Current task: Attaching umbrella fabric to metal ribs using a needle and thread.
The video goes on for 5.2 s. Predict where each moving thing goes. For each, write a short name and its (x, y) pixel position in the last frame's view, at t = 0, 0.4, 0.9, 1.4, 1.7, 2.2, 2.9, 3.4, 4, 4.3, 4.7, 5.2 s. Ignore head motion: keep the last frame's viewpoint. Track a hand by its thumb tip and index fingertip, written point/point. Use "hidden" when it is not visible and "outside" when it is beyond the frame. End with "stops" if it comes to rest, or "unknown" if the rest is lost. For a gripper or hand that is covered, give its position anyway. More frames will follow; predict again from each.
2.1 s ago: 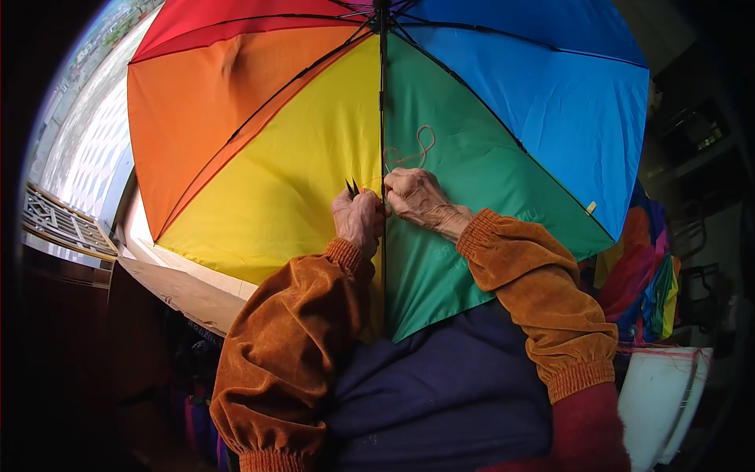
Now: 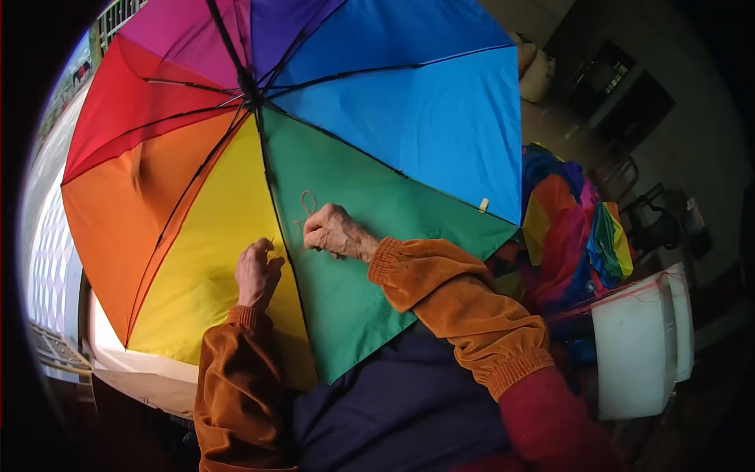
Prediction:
small black thread snips: hidden hidden (221, 227) (211, 241) hidden hidden (270, 246) (268, 243) (270, 245) (268, 246) stops
needle with orange-pink thread: (306, 219) (306, 218) (295, 237) (293, 242) (296, 237) (294, 236) (292, 247) stops
left hand: (275, 259)/(266, 253) (261, 237)/(258, 247) (242, 216)/(241, 227) (228, 236)/(227, 231) (287, 258)/(284, 249) (293, 248)/(291, 249) (291, 250)/(288, 252) (288, 248)/(285, 251) (290, 247)/(285, 252) (286, 247)/(285, 254) (284, 246)/(290, 252) (282, 248)/(291, 252)
right hand: (308, 239)/(314, 244) (309, 242)/(312, 245) (309, 245)/(314, 250) (306, 251)/(311, 248) (308, 240)/(313, 243) (304, 242)/(305, 247) (300, 245)/(301, 252) (304, 235)/(302, 240) (298, 250)/(298, 257) (302, 236)/(302, 244) stops

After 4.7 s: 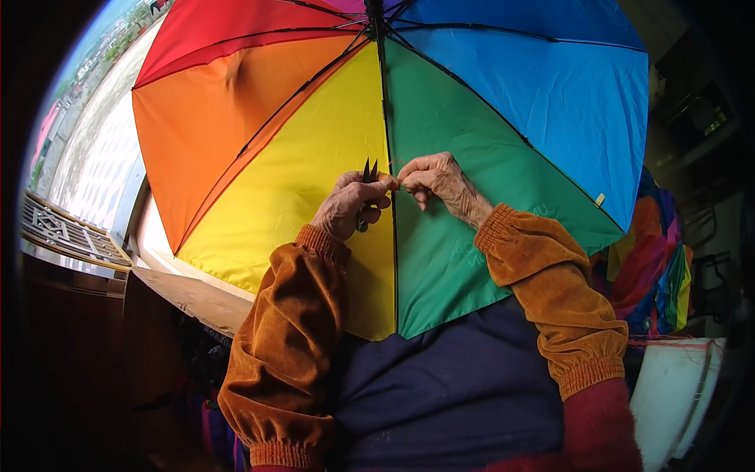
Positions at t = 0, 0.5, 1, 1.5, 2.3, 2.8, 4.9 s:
needle with orange-pink thread: (398, 181) (398, 180) (398, 176) (411, 166) (406, 174) (415, 162) outside
left hand: (388, 181)/(392, 189) (385, 183)/(393, 189) (397, 189)/(394, 192) (397, 187)/(395, 185) (404, 186)/(399, 184) (407, 184)/(400, 187) (389, 171)/(383, 177)
right hand: (408, 178)/(404, 185) (409, 176)/(405, 183) (407, 172)/(404, 180) (422, 155)/(425, 165) (414, 166)/(420, 176) (426, 154)/(430, 164) unknown

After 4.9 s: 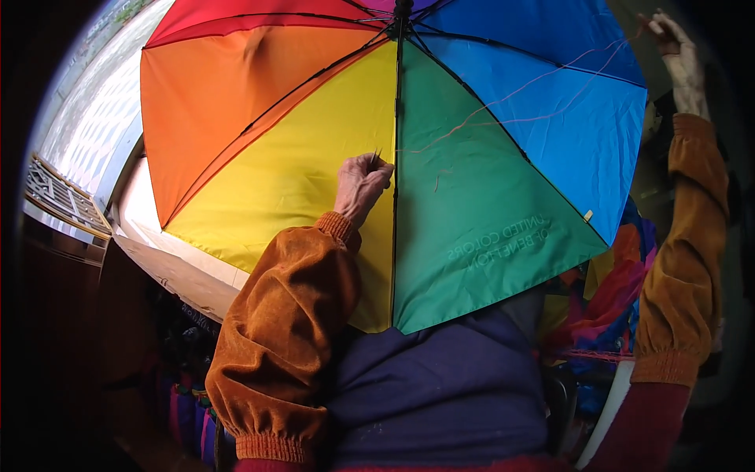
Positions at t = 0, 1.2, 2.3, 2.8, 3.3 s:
small black thread snips: (374, 163) (371, 214) (382, 182) (385, 182) hidden
needle with orange-pink thread: (631, 37) (569, 92) (644, 169) hidden hidden
left hand: (392, 169)/(384, 174) (367, 159)/(364, 166) (383, 190)/(374, 188) (386, 195)/(375, 189) (399, 178)/(390, 179)
right hand: (667, 20)/(655, 7) (593, 74)/(589, 77) (666, 141)/(659, 137) unknown

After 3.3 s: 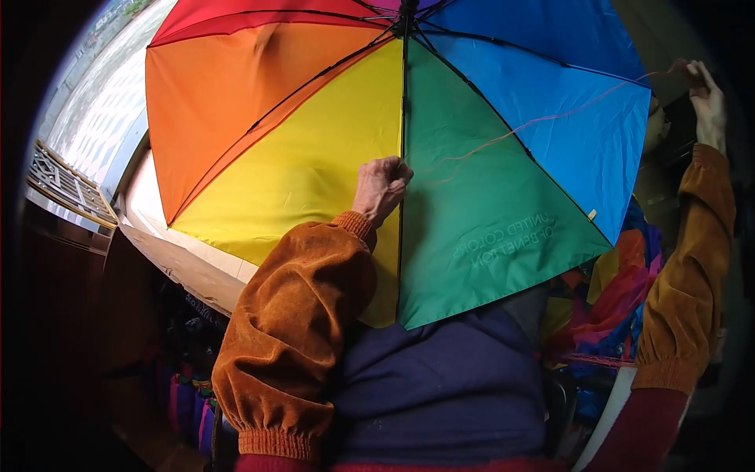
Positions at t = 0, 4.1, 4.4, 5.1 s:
small black thread snips: hidden (391, 186) (395, 159) (442, 157)
left hand: (408, 176)/(399, 176) (387, 189)/(387, 185) (427, 166)/(418, 173) (632, 376)/(626, 375)

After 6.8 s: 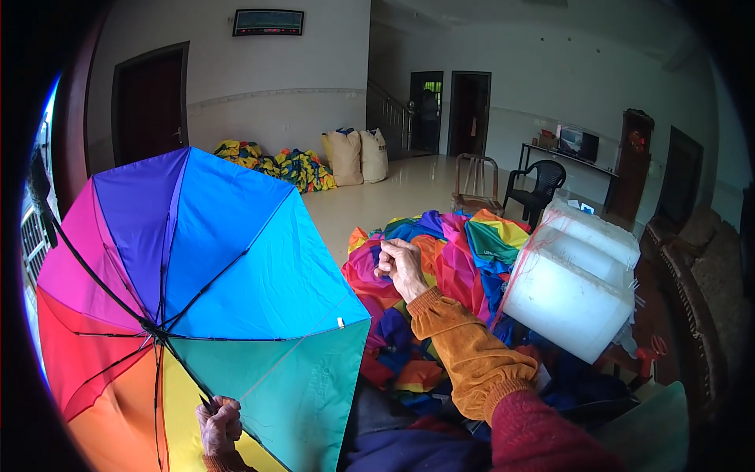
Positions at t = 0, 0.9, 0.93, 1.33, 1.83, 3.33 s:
small black thread snips: (210, 406) (236, 395) (236, 395) (237, 397) (236, 396) hidden
needle with orange-pink thread: (372, 267) (265, 398) (267, 401) (275, 367) (289, 346) (285, 349)
left hand: (232, 405)/(232, 411) (259, 396)/(261, 402) (259, 396)/(262, 402) (259, 397)/(261, 404) (258, 398)/(260, 404) outside
right hand: (384, 241)/(384, 247) (267, 401)/(269, 404) (268, 405)/(270, 408) (278, 360)/(283, 367) (299, 331)/(302, 336) (288, 335)/(291, 340)

